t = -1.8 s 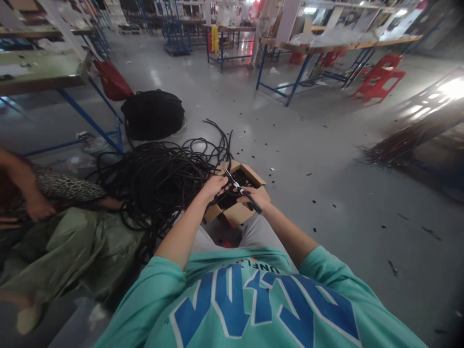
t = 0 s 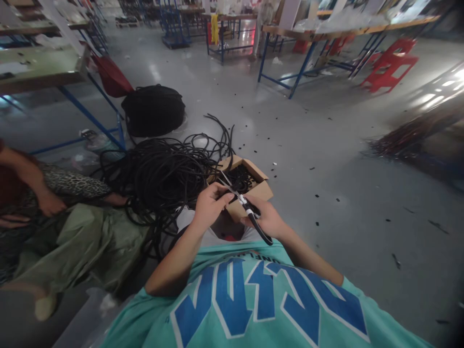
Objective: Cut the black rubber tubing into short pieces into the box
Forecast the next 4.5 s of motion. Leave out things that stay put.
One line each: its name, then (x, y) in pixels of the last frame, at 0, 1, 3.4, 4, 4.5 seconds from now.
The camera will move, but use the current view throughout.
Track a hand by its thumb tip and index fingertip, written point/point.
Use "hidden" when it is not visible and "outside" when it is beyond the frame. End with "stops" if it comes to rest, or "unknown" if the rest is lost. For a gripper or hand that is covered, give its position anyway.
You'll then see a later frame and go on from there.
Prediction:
left hand: (234, 194)/(227, 195) (230, 190)/(232, 190) stops

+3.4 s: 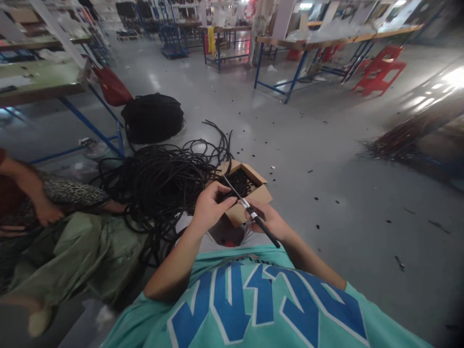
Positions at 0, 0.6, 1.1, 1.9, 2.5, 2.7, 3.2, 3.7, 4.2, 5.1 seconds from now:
black-handled scissors: (245, 204) (243, 202) (244, 201) (240, 182) (243, 196) (243, 204) (244, 202) (243, 200) (242, 199) (239, 192)
black rubber tubing strand: (224, 195) (226, 193) (225, 191) (223, 179) (218, 180) (219, 184) (225, 193) (226, 191) (225, 189) (223, 181)
left hand: (235, 199)/(230, 194) (234, 196)/(230, 192) (234, 194)/(231, 193) (228, 174)/(229, 177) (223, 183)/(218, 182) (226, 187)/(222, 185) (234, 196)/(232, 191) (233, 194)/(232, 188) (232, 193)/(232, 189) (228, 183)/(230, 181)
right hand: (249, 226)/(238, 203) (246, 222)/(235, 206) (244, 218)/(236, 201) (239, 197)/(235, 186) (241, 210)/(237, 201) (243, 222)/(237, 202) (243, 222)/(236, 199) (245, 218)/(237, 205) (243, 218)/(235, 198) (241, 206)/(234, 195)

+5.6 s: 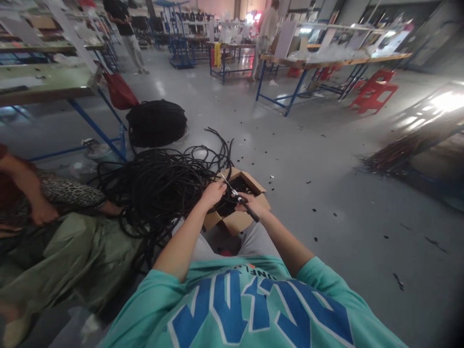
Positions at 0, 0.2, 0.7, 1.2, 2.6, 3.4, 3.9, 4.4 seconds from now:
black-handled scissors: (236, 195) (234, 194) (238, 188) (240, 205) (242, 194) (241, 201) (240, 206) hidden
left hand: (226, 185)/(224, 193) (227, 183)/(227, 190) (224, 186)/(222, 183) (225, 190)/(221, 188) (222, 183)/(222, 180) (231, 198)/(228, 193) stops
right hand: (236, 209)/(231, 197) (234, 207)/(230, 197) (236, 199)/(235, 192) (239, 220)/(234, 204) (239, 209)/(236, 198) unknown

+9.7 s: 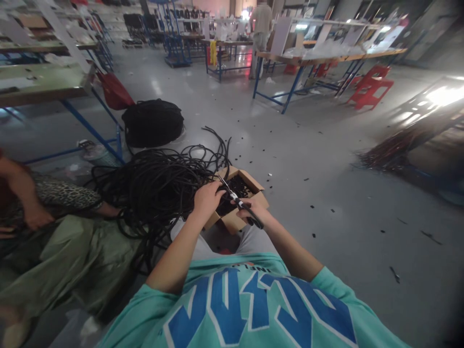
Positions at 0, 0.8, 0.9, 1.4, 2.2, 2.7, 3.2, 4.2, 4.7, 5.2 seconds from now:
black-handled scissors: (235, 198) (232, 190) (233, 190) (239, 192) (240, 209) (239, 207) (240, 204) (234, 192) (240, 193) (240, 198)
black rubber tubing strand: (220, 189) (219, 183) (219, 183) (217, 184) (223, 199) (224, 198) (224, 196) (220, 189) (217, 185) (220, 194)
left hand: (224, 191)/(224, 186) (222, 179)/(221, 186) (222, 179)/(221, 185) (220, 185)/(219, 184) (229, 202)/(230, 199) (229, 201)/(228, 195) (229, 198)/(229, 193) (224, 180)/(225, 187) (222, 187)/(221, 180) (228, 196)/(227, 194)
right hand: (237, 214)/(230, 203) (233, 203)/(230, 198) (233, 202)/(230, 196) (238, 198)/(234, 199) (241, 228)/(233, 209) (242, 225)/(233, 213) (240, 221)/(233, 204) (234, 207)/(230, 197) (239, 209)/(236, 196) unknown

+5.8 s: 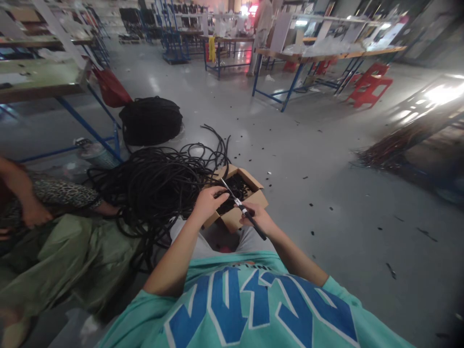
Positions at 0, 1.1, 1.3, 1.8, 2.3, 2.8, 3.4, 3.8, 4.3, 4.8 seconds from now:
black-handled scissors: (239, 204) (237, 201) (236, 199) (234, 188) (238, 202) (239, 203) (240, 206) (239, 205) (238, 200) (236, 195)
black rubber tubing strand: (221, 192) (221, 193) (223, 195) (220, 186) (218, 183) (221, 195) (223, 198) (222, 196) stops
left hand: (228, 194)/(228, 191) (226, 192)/(227, 192) (228, 191)/(228, 196) (224, 179)/(225, 184) (223, 190)/(221, 186) (227, 198)/(227, 192) (228, 199)/(229, 195) (226, 196)/(229, 194) (229, 188)/(228, 197) (227, 184)/(227, 194)
right hand: (241, 221)/(232, 208) (239, 217)/(231, 205) (235, 215)/(229, 198) (235, 200)/(231, 191) (237, 217)/(232, 202) (239, 221)/(234, 201) (243, 224)/(234, 206) (242, 223)/(233, 211) (238, 217)/(231, 203) (235, 211)/(229, 198)

